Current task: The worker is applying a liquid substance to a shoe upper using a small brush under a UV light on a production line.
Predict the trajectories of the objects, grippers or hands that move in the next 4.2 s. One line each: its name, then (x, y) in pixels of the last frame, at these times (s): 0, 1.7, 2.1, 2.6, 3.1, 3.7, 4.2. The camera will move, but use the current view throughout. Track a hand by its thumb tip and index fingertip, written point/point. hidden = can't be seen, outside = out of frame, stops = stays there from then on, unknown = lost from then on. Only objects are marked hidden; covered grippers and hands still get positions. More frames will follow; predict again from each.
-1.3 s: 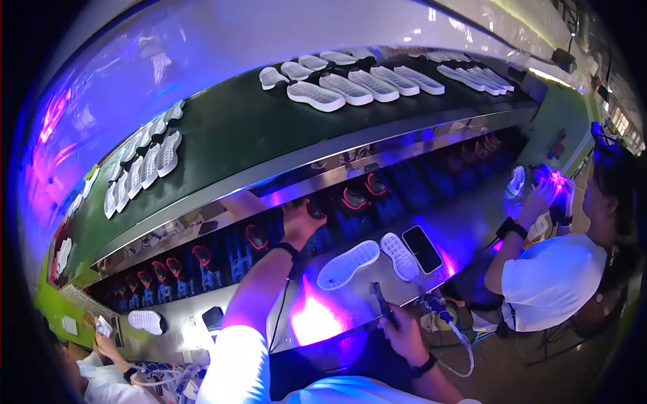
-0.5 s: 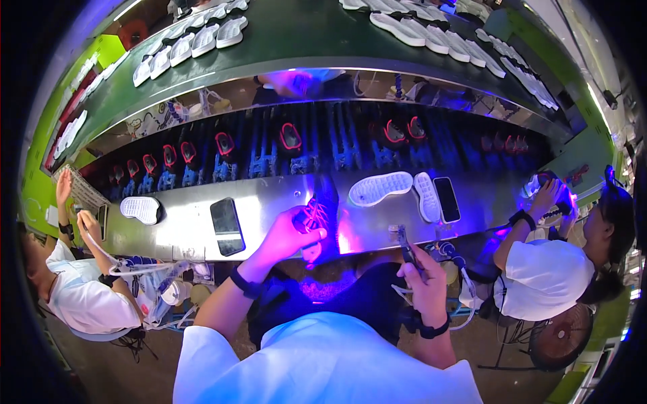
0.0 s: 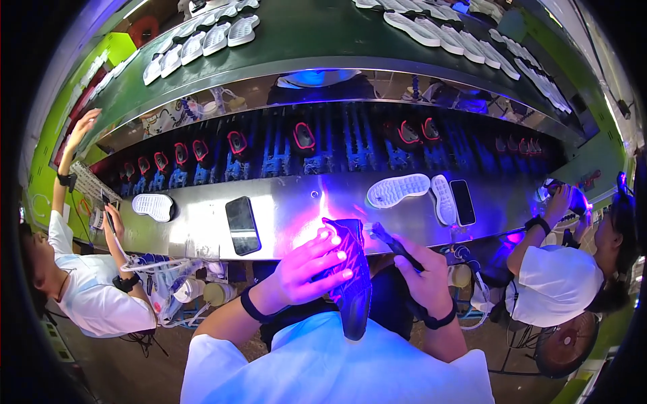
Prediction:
small dark-handled brush: (396, 246) (399, 289) (401, 280) (396, 264) (397, 260) (402, 273) (398, 282)
black shoe upper with red laces: (349, 275) (350, 259) (351, 262) (346, 262) (355, 263) (368, 268) (347, 247)
left hand: (339, 280)/(350, 271) (334, 265)/(349, 240) (334, 269)/(345, 242) (343, 291)/(347, 253) (354, 292)/(359, 258) (365, 271)/(367, 264) (349, 257)/(345, 243)
right hand: (397, 262)/(396, 235) (395, 303)/(392, 285) (402, 292)/(403, 271) (393, 277)/(392, 257) (398, 274)/(395, 253) (400, 283)/(400, 265) (402, 294)/(397, 277)

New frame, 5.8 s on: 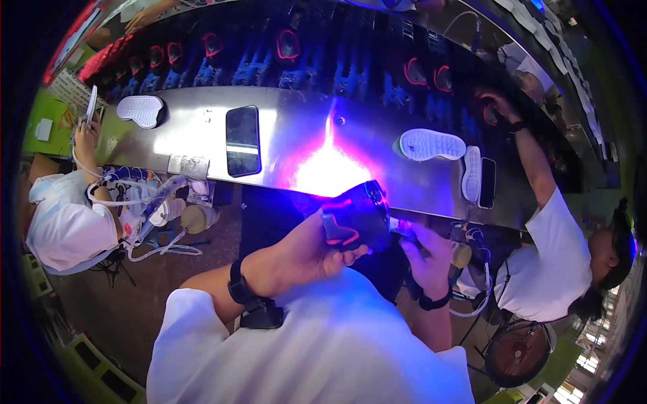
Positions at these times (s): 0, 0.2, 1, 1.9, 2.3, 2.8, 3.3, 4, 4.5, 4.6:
small dark-handled brush: (408, 231) (409, 205) (444, 243) (445, 210) (445, 202) (445, 195) (460, 213) (450, 207) (437, 220) (436, 223)
black shoe upper with red laces: (356, 218) (375, 213) (431, 203) (334, 55) (330, 49) stops
black shoe upper with red laces: (416, 73) (416, 73) (416, 73) (416, 73) (416, 73) (393, 69) (382, 62) stops
black shoe upper with red laces: (443, 79) (443, 79) (443, 79) (443, 79) (443, 79) (443, 79) (422, 75) (418, 221) (407, 228) (406, 226)
left hand: (341, 202)/(374, 226) (356, 192)/(375, 194) (366, 201)/(399, 213) (336, 47)/(320, 43) (403, 53)/(398, 41) (386, 51)/(371, 45) (418, 66)/(409, 59) (389, 220)/(415, 208) (386, 234)/(412, 234) (385, 231)/(412, 231)
right hand: (401, 244)/(406, 221) (404, 220)/(411, 199) (442, 259)/(453, 235) (437, 224)/(444, 210) (438, 213)/(447, 200) (440, 208)/(448, 195) (455, 223)/(462, 213) (446, 219)/(454, 196) (434, 234)/(440, 209) (431, 238)/(437, 213)

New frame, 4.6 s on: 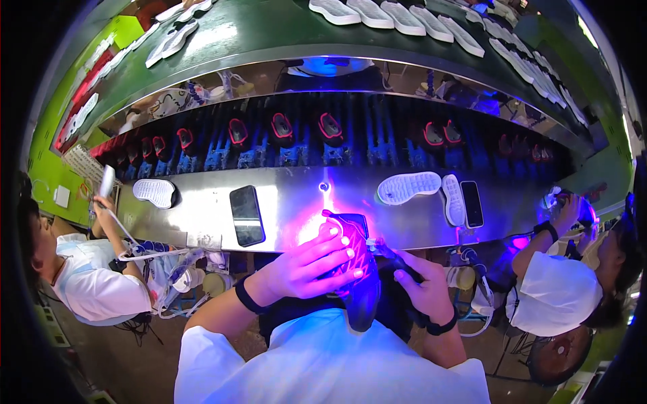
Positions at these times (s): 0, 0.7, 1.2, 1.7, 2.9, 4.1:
small dark-handled brush: (396, 261) (410, 273) (401, 288) (401, 274) (409, 256) (420, 273)
black shoe upper with red laces: (355, 269) (367, 254) (351, 258) (348, 259) (365, 256) (382, 248)
left hand: (341, 277)/(359, 271) (346, 259)/(368, 247) (334, 263)/(354, 240) (333, 269)/(342, 239) (365, 287)/(370, 256) (385, 255)/(377, 245)
right hand: (396, 276)/(395, 250) (409, 286)/(405, 265) (398, 301)/(394, 282) (403, 287)/(402, 266) (408, 269)/(405, 246) (421, 286)/(417, 268)

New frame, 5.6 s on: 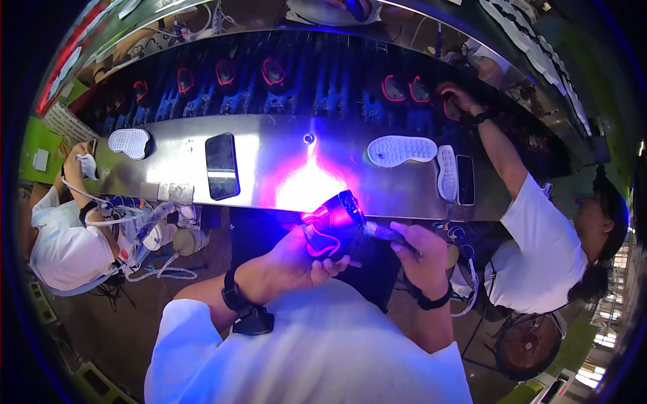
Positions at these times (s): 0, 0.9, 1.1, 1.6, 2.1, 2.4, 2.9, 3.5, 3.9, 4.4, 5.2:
small dark-handled brush: (389, 235) (408, 244) (398, 238) (413, 218) (415, 211) (418, 210) (421, 200) (438, 212) (429, 206) (415, 206) (417, 237)
black shoe upper with red laces: (335, 225) (358, 213) (349, 213) (367, 185) (322, 70) (305, 69) stops
black shoe upper with red laces: (393, 89) (393, 89) (393, 89) (393, 89) (393, 89) (393, 89) (362, 84) (367, 83) (372, 81) stops
black shoe upper with red laces: (419, 90) (419, 90) (419, 90) (419, 90) (419, 90) (419, 90) (419, 90) (404, 92) (417, 158) (398, 237) (415, 217)
left hand: (323, 213)/(357, 258) (321, 220)/(340, 216) (317, 222)/(342, 229) (327, 202)/(348, 164) (318, 62)/(309, 55) (376, 69)/(367, 61) (355, 66)/(344, 64) (390, 80)/(378, 83) (379, 187)/(370, 151) (363, 243)/(381, 235) (372, 225)/(392, 216)
right hand: (393, 247)/(392, 222) (407, 259)/(415, 230) (402, 253)/(405, 225) (406, 237)/(409, 213) (409, 227)/(417, 210) (410, 224)/(420, 208) (416, 213)/(425, 197) (430, 226)/(439, 211) (425, 217)/(430, 199) (414, 221)/(418, 198) (416, 252)/(414, 234)

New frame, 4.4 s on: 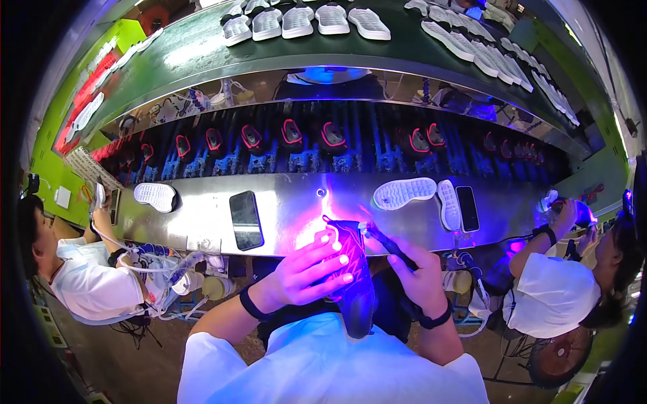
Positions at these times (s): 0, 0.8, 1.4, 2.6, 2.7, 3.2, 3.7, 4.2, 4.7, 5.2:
small dark-handled brush: (389, 245) (401, 275) (404, 286) (404, 281) (406, 279) (414, 271) (407, 263) (407, 253) (410, 252) (398, 261)
black shoe upper with red laces: (352, 275) (373, 257) (363, 256) (365, 248) (365, 249) (370, 247) (352, 252) (358, 252) (378, 260) (370, 263)
left hand: (339, 285)/(350, 276) (350, 268)/(365, 257) (343, 267)/(357, 248) (336, 264)/(351, 234) (336, 265)/(351, 234) (341, 264)/(353, 232) (340, 271)/(345, 242) (354, 289)/(354, 253) (366, 286)/(369, 259) (365, 274)/(368, 262)
right hand: (390, 260)/(392, 238) (401, 290)/(398, 273) (402, 298)/(399, 282) (402, 295)/(404, 279) (402, 295)/(405, 277) (410, 284)/(414, 265) (410, 276)/(408, 255) (404, 268)/(403, 248) (410, 265)/(409, 244) (398, 276)/(397, 259)

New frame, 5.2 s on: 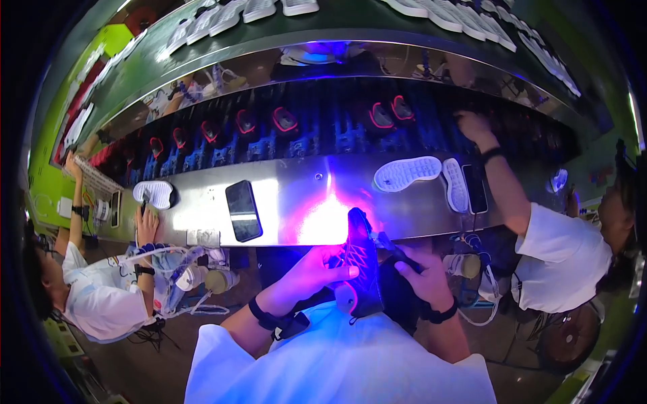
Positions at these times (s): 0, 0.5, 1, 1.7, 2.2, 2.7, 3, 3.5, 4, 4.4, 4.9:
small dark-handled brush: (396, 251) (396, 258) (418, 277) (408, 251) (391, 258) (386, 248) (414, 236) (429, 234) (424, 226) (437, 225) (439, 228)
black shoe upper with red laces: (359, 263) (354, 253) (361, 238) (349, 249) (337, 257) (345, 214) (307, 140) (298, 122) stops
black shoe upper with red laces: (381, 116) (381, 116) (381, 116) (381, 116) (381, 116) (381, 116) (381, 116) (381, 116) (350, 112) (328, 117) (328, 117)
black shoe upper with red laces: (402, 108) (402, 108) (402, 108) (402, 108) (402, 108) (402, 108) (402, 108) (402, 108) (402, 108) (419, 94) (414, 131)
left hand: (356, 271)/(362, 255) (348, 262)/(352, 246) (363, 245)/(357, 230) (327, 234)/(352, 245) (326, 243)/(355, 259) (342, 213)/(345, 197) (312, 131)/(297, 131) (310, 103)/(304, 94) (343, 104)/(329, 100) (377, 95)/(367, 92) (361, 140)/(357, 137)
right hand: (397, 269)/(395, 249) (396, 271)/(393, 252) (420, 291)/(418, 272) (414, 264)/(409, 241) (391, 268)/(387, 247) (386, 255)/(386, 236) (409, 254)/(411, 234) (423, 248)/(428, 236) (418, 240)/(423, 227) (431, 241)/(435, 228) (435, 243)/(441, 228)

